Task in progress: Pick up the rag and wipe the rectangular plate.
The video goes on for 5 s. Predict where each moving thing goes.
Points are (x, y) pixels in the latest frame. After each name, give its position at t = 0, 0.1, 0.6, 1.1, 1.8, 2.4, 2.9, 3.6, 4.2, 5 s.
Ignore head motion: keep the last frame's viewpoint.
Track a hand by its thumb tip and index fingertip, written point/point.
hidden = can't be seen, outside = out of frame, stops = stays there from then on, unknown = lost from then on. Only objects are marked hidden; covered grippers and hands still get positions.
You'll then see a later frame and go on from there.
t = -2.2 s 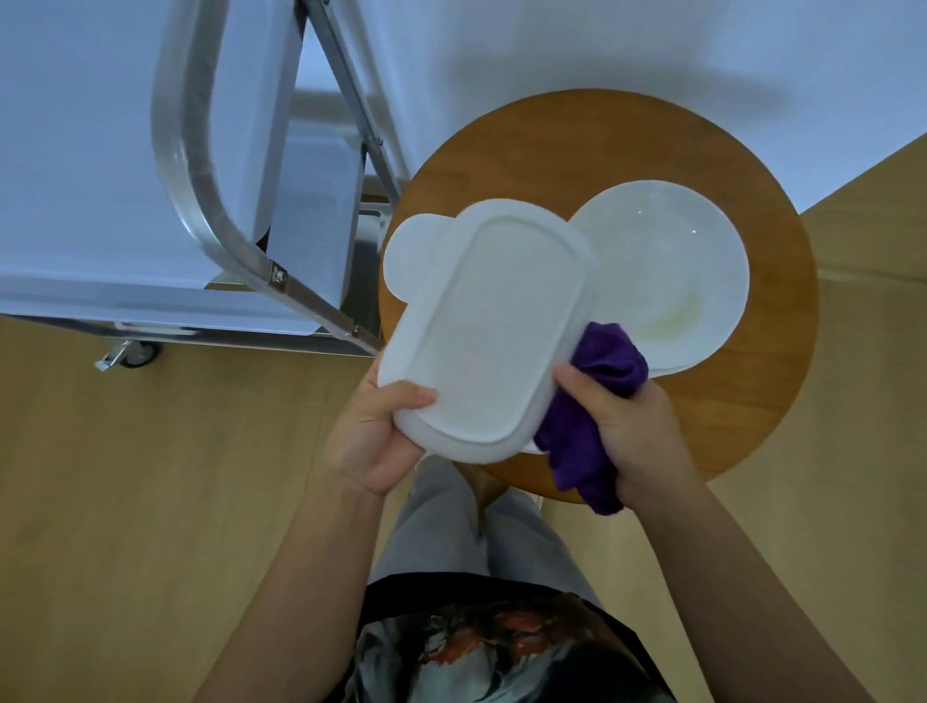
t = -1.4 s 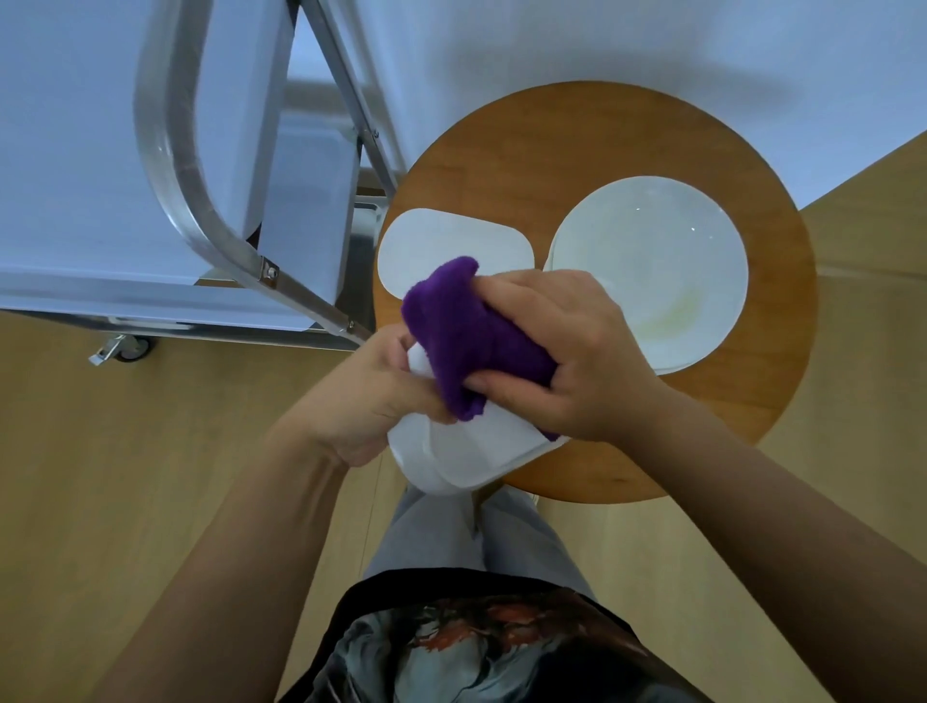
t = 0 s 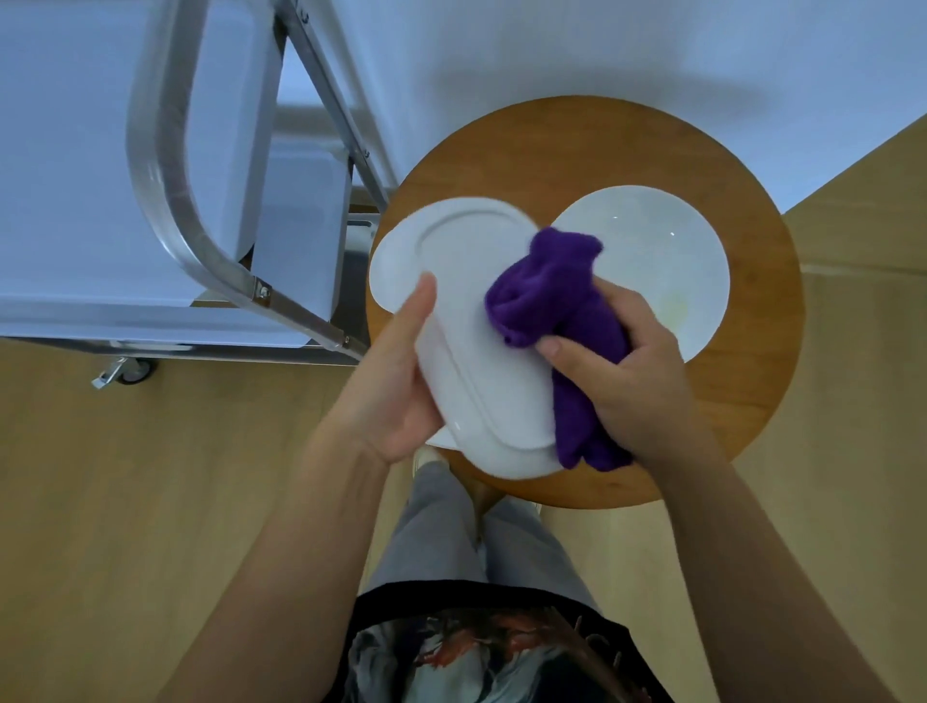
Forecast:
purple rag: (562, 326) (552, 315) (555, 431) (463, 300) (554, 430) (612, 486) (595, 447) (565, 422) (478, 327) (470, 322)
white rectangular plate: (485, 341) (477, 335) (466, 338) (464, 401) (440, 388) (503, 410) (490, 400) (491, 398) (481, 404) (481, 404)
white rectangular plate: (394, 270) (394, 270) (394, 270) (394, 270) (394, 270) (394, 270) (394, 270) (394, 270) (394, 270) (373, 198)
left hand: (435, 275)/(480, 279) (436, 280)/(482, 274) (401, 292)/(448, 286) (428, 318)/(471, 309) (398, 326)/(420, 331) (411, 370)/(390, 355) (412, 377)/(421, 382) (431, 373)/(417, 371) (384, 285)/(369, 290) (387, 278)/(382, 266)
right hand: (531, 330)/(562, 273) (537, 319)/(559, 266) (566, 418)/(558, 385) (423, 314)/(448, 292) (511, 465)/(562, 385) (568, 436)/(582, 401) (578, 409)/(613, 393) (548, 407)/(581, 380) (466, 309)/(496, 277) (463, 297)/(492, 272)

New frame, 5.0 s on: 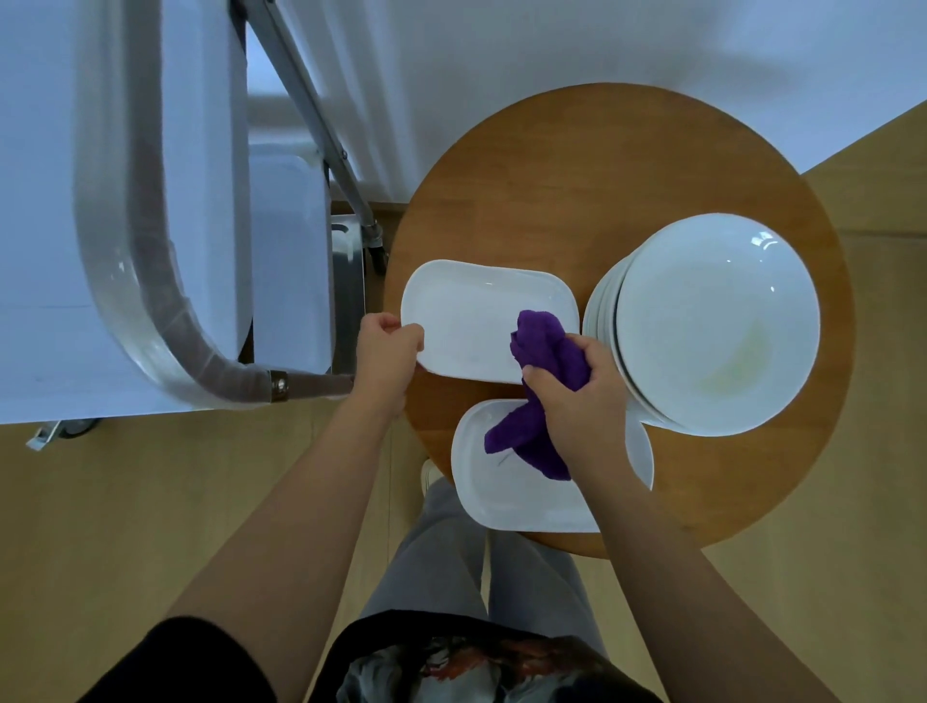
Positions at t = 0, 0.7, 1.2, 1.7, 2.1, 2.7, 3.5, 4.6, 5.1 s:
purple rag: (540, 391) (598, 336) (678, 370) (883, 596) outside outside outside hidden hidden
white rectangular plate: (490, 322) (521, 339) (824, 368) (899, 397) (882, 441) outside hidden hidden hidden
left hand: (415, 331)/(407, 315) (375, 314)/(438, 292) (581, 345)/(613, 276) (715, 360)/(642, 296) (596, 352)/(624, 357) unknown
right hand: (530, 363)/(558, 327) (563, 324)/(662, 227) (614, 397)/(626, 249) (855, 665)/(793, 556) outside unknown

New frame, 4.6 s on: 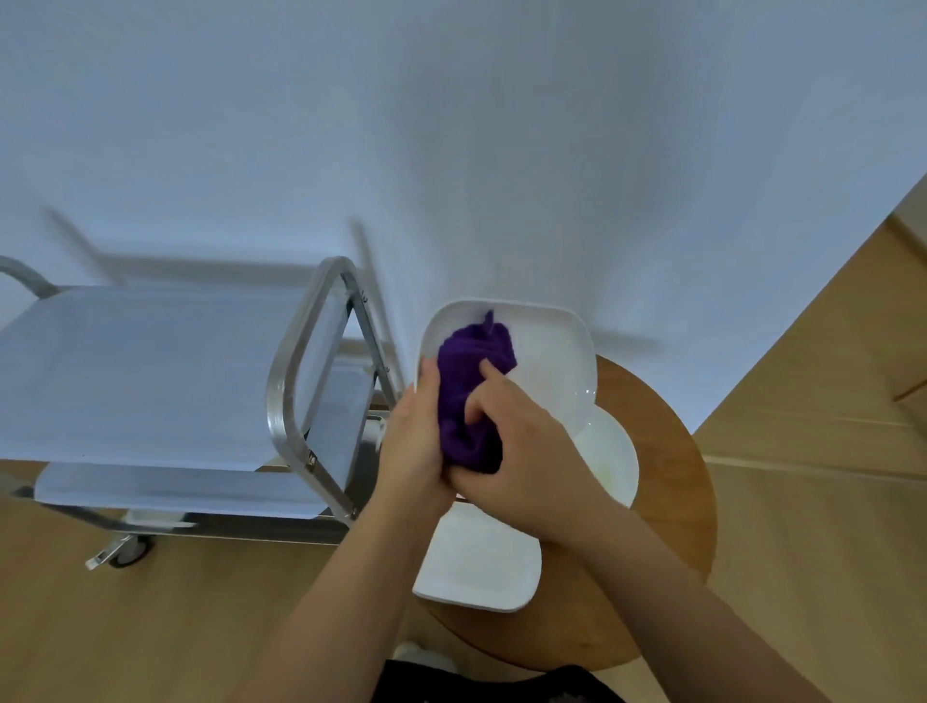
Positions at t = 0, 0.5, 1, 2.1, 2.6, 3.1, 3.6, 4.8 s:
purple rag: (472, 384) (520, 418) (596, 434) (484, 411) (573, 401) (582, 353) (504, 455) (472, 486)
white rectangular plate: (510, 380) (496, 382) (497, 415) (463, 482) (458, 392) (495, 407) (443, 383) (431, 432)
left hand: (434, 354)/(472, 369) (429, 339)/(500, 371) (444, 447)/(450, 410) (409, 472)/(444, 445) (382, 406)/(411, 369) (441, 365)/(494, 386) (412, 367)/(448, 359) (390, 411)/(422, 415)
right hand: (440, 462)/(458, 423) (475, 442)/(515, 388) (560, 397)/(569, 377) (478, 459)/(440, 362) (559, 379)/(552, 369) (561, 328)/(567, 323) (485, 457)/(496, 422) (478, 535)/(470, 500)

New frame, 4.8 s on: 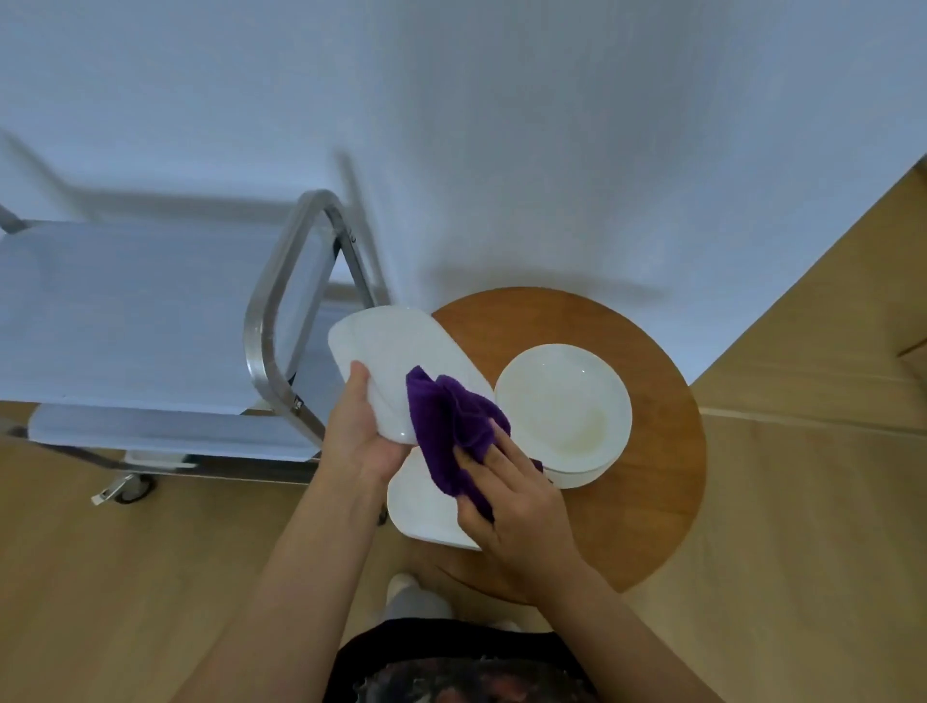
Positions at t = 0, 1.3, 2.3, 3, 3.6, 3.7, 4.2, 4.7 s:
purple rag: (455, 432) (549, 546) (475, 465) (469, 571) (520, 554) (523, 546) (463, 482) (434, 443)
white rectangular plate: (414, 377) (461, 498) (345, 465) (359, 470) (450, 499) (460, 505) (456, 500) (457, 522)
left hand: (370, 354)/(406, 359) (395, 498)/(395, 482) (276, 469)/(286, 474) (288, 474)/(296, 481) (378, 483)/(382, 493) (388, 485)/(386, 503) (396, 463)/(381, 486) (392, 398)/(387, 404)
right hand: (459, 481)/(452, 446) (529, 493)/(537, 509) (454, 441)/(484, 425) (443, 549)/(447, 549) (506, 522)/(506, 510) (508, 517)/(510, 499) (462, 460)/(464, 446) (443, 424)/(446, 411)

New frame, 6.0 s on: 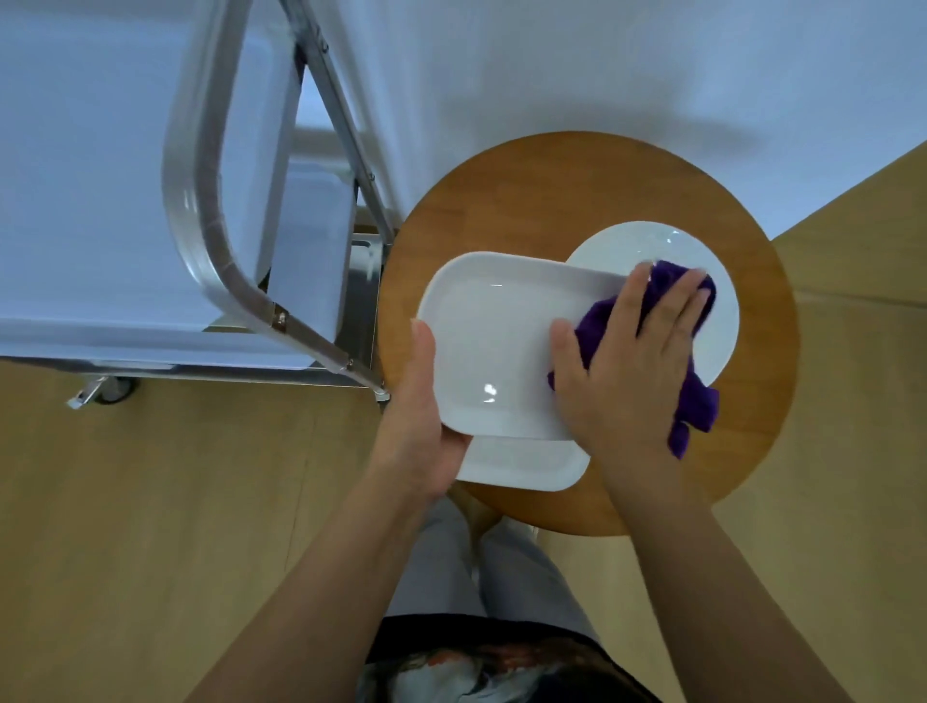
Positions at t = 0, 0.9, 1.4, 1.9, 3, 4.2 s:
purple rag: (652, 348) (489, 340) (475, 349) (529, 396) (551, 323) (588, 430)
white rectangular plate: (533, 348) (576, 358) (551, 342) (523, 340) (552, 258) (593, 507)
left hand: (426, 320)/(478, 305) (431, 326)/(484, 314) (422, 315)/(486, 307) (401, 292)/(464, 291) (485, 283)/(509, 288) (536, 367)/(533, 414)
right hand: (568, 315)/(648, 262) (501, 364)/(514, 274) (447, 418)/(456, 292) (543, 416)/(528, 387) (561, 354)/(556, 327) (534, 486)/(525, 328)

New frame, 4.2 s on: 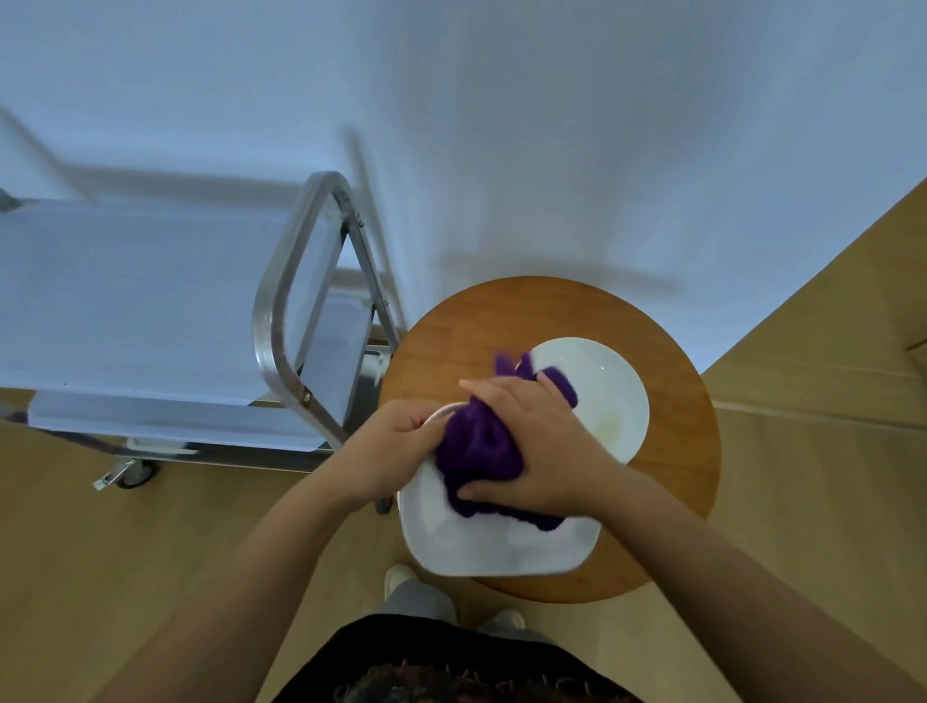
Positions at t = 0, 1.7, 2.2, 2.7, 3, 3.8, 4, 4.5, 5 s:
purple rag: (490, 446) (626, 525) (599, 476) (564, 412) (621, 409) (576, 418) (523, 433) (569, 480) (524, 549)
white rectangular plate: (495, 500) (528, 420) (533, 435) (541, 454) (535, 426) (537, 391) (528, 356) (516, 431) (481, 462)
left hand: (458, 406)/(462, 441) (434, 364)/(447, 364) unknown
right hand: (455, 479)/(455, 386) (610, 453)/(589, 447) unknown

